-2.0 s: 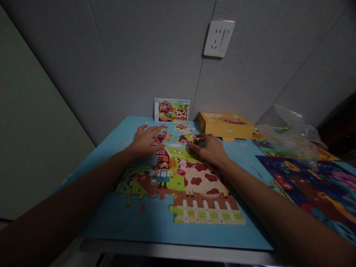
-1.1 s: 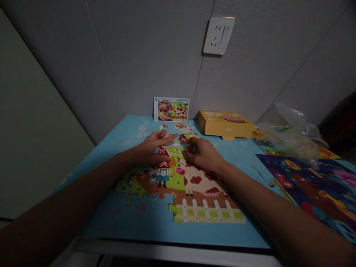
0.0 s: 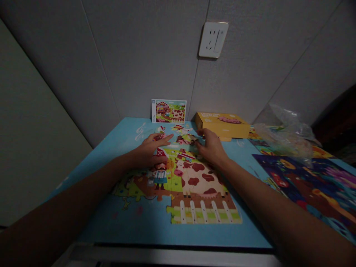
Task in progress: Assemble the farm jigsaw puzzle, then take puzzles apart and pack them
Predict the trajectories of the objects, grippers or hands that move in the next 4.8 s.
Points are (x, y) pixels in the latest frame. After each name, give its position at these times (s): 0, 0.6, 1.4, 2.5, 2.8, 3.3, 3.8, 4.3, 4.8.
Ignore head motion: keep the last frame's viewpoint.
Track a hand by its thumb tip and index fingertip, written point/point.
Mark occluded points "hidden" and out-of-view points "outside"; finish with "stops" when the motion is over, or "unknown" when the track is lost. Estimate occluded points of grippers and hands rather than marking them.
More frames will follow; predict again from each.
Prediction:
green and cream puzzle piece: (187, 139) (187, 139) (172, 145) (149, 134) (151, 137) hidden hidden hidden hidden
brown and green edge puzzle piece: hidden hidden hidden (184, 140) (185, 141) (171, 151) (172, 145) (171, 149) (169, 146)
left hand: (167, 159)/(172, 136) (163, 153)/(167, 136) (168, 155)/(168, 138) (155, 139)/(144, 133) (157, 138)/(151, 132) (170, 148)/(168, 144) (169, 151)/(170, 139) (170, 156)/(169, 143) (170, 149)/(161, 138)
right hand: (196, 142)/(196, 133) (191, 144)/(191, 136) (179, 153)/(175, 139) (188, 147)/(192, 133) (184, 150)/(186, 127) (172, 164)/(169, 141) (179, 151)/(178, 138) (181, 148)/(178, 138) (176, 152)/(175, 149)

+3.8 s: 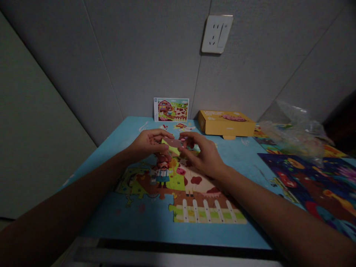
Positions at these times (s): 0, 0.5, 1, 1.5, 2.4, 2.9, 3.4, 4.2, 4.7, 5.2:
brown and green edge puzzle piece: (174, 144) (173, 147) (171, 145) (172, 156) (164, 186) (160, 206) (160, 210) stops
left hand: (171, 149)/(172, 138) (172, 154)/(171, 141) (172, 147)/(163, 137) (170, 160)/(168, 157) (166, 183)/(161, 175) (161, 195)/(144, 204) (162, 199)/(143, 210) (156, 199)/(140, 204) (150, 183)/(138, 184) (151, 180)/(151, 175)
right hand: (181, 150)/(180, 136) (183, 147)/(180, 137) (178, 151)/(177, 148) (181, 151)/(188, 163) (172, 180)/(184, 184) (167, 197)/(182, 198) (167, 203)/(182, 199) (168, 203)/(183, 193) (173, 193)/(174, 185) (175, 187)/(173, 180)

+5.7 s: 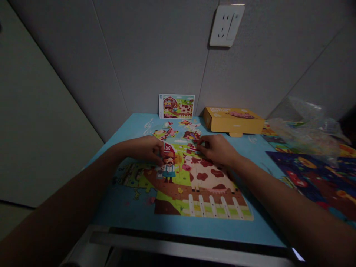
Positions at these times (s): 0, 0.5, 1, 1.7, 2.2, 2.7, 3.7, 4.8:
purple and red puzzle piece: (194, 136) (194, 136) (194, 136) (194, 136) (198, 136) (198, 134) (178, 147) (166, 147)
left hand: (164, 166)/(161, 160) (163, 165)/(159, 166) (165, 166)/(162, 165) (167, 164)/(164, 164) (168, 164)/(164, 164) (176, 151)/(177, 138) (177, 152)/(180, 143) (167, 150)/(172, 146)
right hand: (197, 146)/(198, 147) (195, 148)/(198, 146) (194, 144)/(197, 145) (197, 140)/(197, 137) (199, 139)/(203, 131) (204, 128)/(203, 130) (184, 148)/(184, 151) (188, 145)/(194, 155)

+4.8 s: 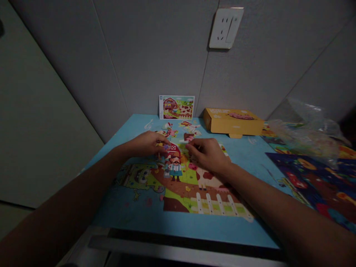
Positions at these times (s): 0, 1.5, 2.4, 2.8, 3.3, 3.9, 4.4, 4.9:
purple and red puzzle piece: (166, 148) (160, 148) (151, 132) (152, 135) (152, 136) (149, 138) stops
brown puzzle piece with pink pig: (189, 137) (189, 137) (189, 137) (189, 138) (184, 140) stops
left hand: (167, 151)/(172, 147) (165, 156)/(166, 148) (154, 132)/(153, 131) (154, 134)/(151, 131) (161, 137)/(156, 133) (162, 152)/(152, 133) (160, 141)/(152, 131) (176, 155)/(180, 144)
right hand: (187, 146)/(194, 156) (188, 146)/(193, 156) (194, 144)/(192, 137) (192, 146)/(191, 141) (190, 147)/(189, 145) (203, 138)/(200, 132) (196, 150)/(199, 139) (196, 148)/(209, 145)

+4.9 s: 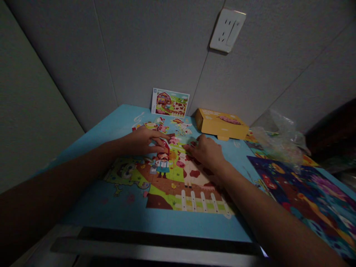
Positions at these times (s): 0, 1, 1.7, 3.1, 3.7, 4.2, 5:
red-and-white striped puzzle piece: (189, 148) (175, 142) (171, 137) (154, 141) (151, 143) stops
left hand: (164, 151)/(170, 141) (171, 144)/(175, 128) (171, 142)/(169, 142) (154, 144)/(152, 138) (156, 150)/(153, 143) (155, 150)/(151, 143) (155, 151)/(157, 141)

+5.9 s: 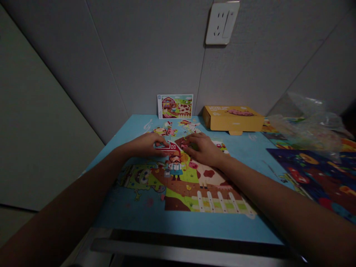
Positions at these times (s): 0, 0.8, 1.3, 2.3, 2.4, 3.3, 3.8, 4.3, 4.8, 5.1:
purple and red puzzle piece: hidden hidden hidden (147, 135) (147, 135) (151, 129) (180, 140) (181, 139) (153, 144) (148, 147)
brown puzzle piece with pink pig: (182, 142) (182, 143) (183, 143) (176, 150) (175, 150) hidden hidden hidden hidden hidden
left hand: (166, 155)/(168, 148) (164, 154)/(163, 149) (165, 153)/(161, 150) (173, 158)/(174, 148) (173, 158)/(173, 149) (161, 132)/(155, 126) (181, 152)/(185, 137) (175, 145)/(177, 135) (150, 144)/(148, 149) (140, 146)/(141, 150)
right hand: (184, 148)/(184, 146) (187, 147)/(188, 149) (188, 147)/(189, 149) (184, 154)/(177, 147) (184, 154)/(177, 147) (189, 145)/(185, 142) (183, 142)/(188, 152) (185, 141)/(189, 150) stops

